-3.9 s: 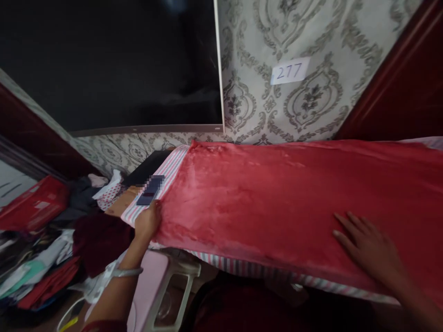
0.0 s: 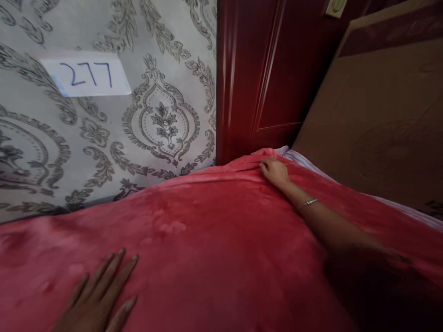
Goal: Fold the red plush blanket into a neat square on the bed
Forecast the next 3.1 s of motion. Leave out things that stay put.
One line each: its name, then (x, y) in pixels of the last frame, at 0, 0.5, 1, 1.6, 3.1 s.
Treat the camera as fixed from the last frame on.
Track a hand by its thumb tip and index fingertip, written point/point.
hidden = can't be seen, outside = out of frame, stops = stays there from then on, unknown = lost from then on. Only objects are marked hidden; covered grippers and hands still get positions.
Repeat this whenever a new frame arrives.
red plush blanket: (201, 254) (197, 255) (195, 255) (187, 264) outside
left hand: (123, 302)/(130, 265) (122, 303)/(131, 264) (122, 308)/(132, 266) (131, 293)/(136, 258) unknown
right hand: (260, 166)/(257, 165) (257, 166)/(256, 164) (257, 162)/(257, 159) (267, 188)/(265, 181) outside

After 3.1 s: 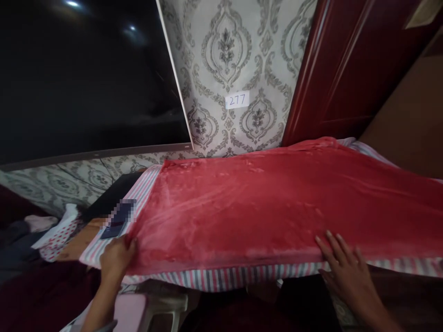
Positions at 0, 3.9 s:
left hand: (134, 236)/(128, 238) (180, 180)/(180, 178)
right hand: (322, 259)/(319, 236) (346, 268)/(337, 261)

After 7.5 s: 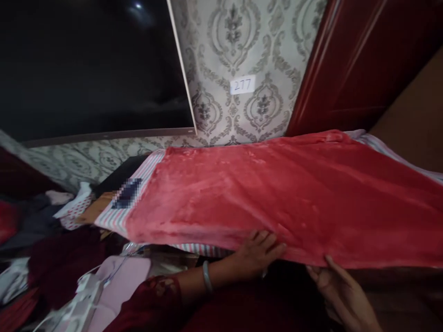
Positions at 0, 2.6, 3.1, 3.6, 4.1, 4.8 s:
red plush blanket: (287, 198) (272, 187) (269, 189) (265, 189) (260, 196) (262, 192)
left hand: (271, 261)/(283, 247) (161, 180)/(158, 177) (166, 180)/(168, 179) (161, 177)/(165, 177) (160, 159)/(159, 162) (152, 128)/(144, 136)
right hand: (320, 255)/(316, 252) (303, 211)/(303, 215) (258, 179)/(256, 180) (251, 176)/(249, 176) (249, 177)/(246, 171) (245, 176)/(243, 170)

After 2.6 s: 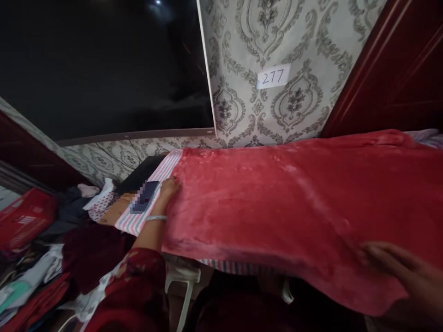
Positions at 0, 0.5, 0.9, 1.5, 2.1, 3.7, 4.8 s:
red plush blanket: (311, 203) (305, 203) (298, 202) (292, 210) (299, 208) (326, 187) (292, 195)
left hand: (178, 183)/(175, 179) (184, 183)/(185, 182) (178, 179)/(182, 180) (178, 161)/(177, 164) (172, 130)/(163, 139) (157, 87)/(148, 97) (187, 165)/(186, 165)
right hand: (361, 240)/(357, 244) (290, 189)/(286, 190) (278, 184)/(276, 183) (276, 185)/(272, 177) (271, 183)/(269, 176) (393, 81)/(420, 82) (281, 174)/(277, 173)

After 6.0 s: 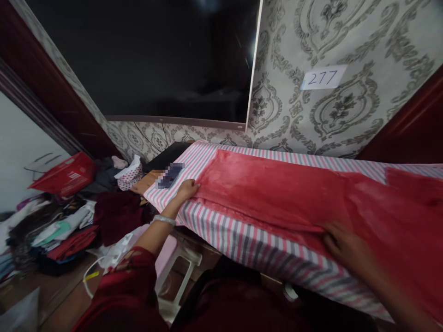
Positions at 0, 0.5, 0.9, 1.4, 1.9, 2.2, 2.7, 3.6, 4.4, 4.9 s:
red plush blanket: (332, 205) (338, 205) (340, 210) (346, 211) (340, 209) (343, 209) (341, 209) (262, 201) (247, 193) (289, 198)
left hand: (200, 186)/(195, 188) (198, 180)/(190, 181) (199, 186)/(191, 185) (200, 185)/(192, 184) (199, 185)/(192, 182) (199, 185)/(194, 178) (193, 186)/(193, 181) (192, 191)/(188, 182) (179, 188)/(177, 180) (209, 177)/(210, 167)
right hand: (324, 231)/(314, 227) (314, 232)/(307, 222) (324, 234)/(310, 226) (340, 243)/(323, 231) (342, 248)/(329, 242) (297, 237)/(288, 224) (306, 240)/(288, 230) (232, 157)/(232, 155) (219, 157)/(220, 158) (261, 165)/(259, 160)

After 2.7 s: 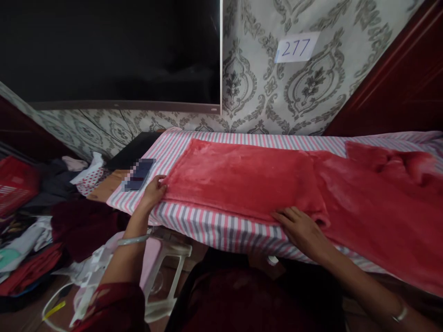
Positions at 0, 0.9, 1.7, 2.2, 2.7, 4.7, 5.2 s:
red plush blanket: (315, 189) (243, 190) (228, 183) (268, 183) (261, 178) (297, 181) (322, 182)
left hand: (167, 185)/(167, 178) (166, 191)/(161, 181) (151, 189)/(148, 180) (184, 172)/(184, 161) (245, 156)/(243, 152) (314, 151)/(325, 133) (324, 134)/(316, 137)
right hand: (286, 222)/(269, 215) (209, 146)/(209, 144) (195, 147)/(197, 148) (239, 151)/(237, 147) (396, 165)/(390, 154) unknown

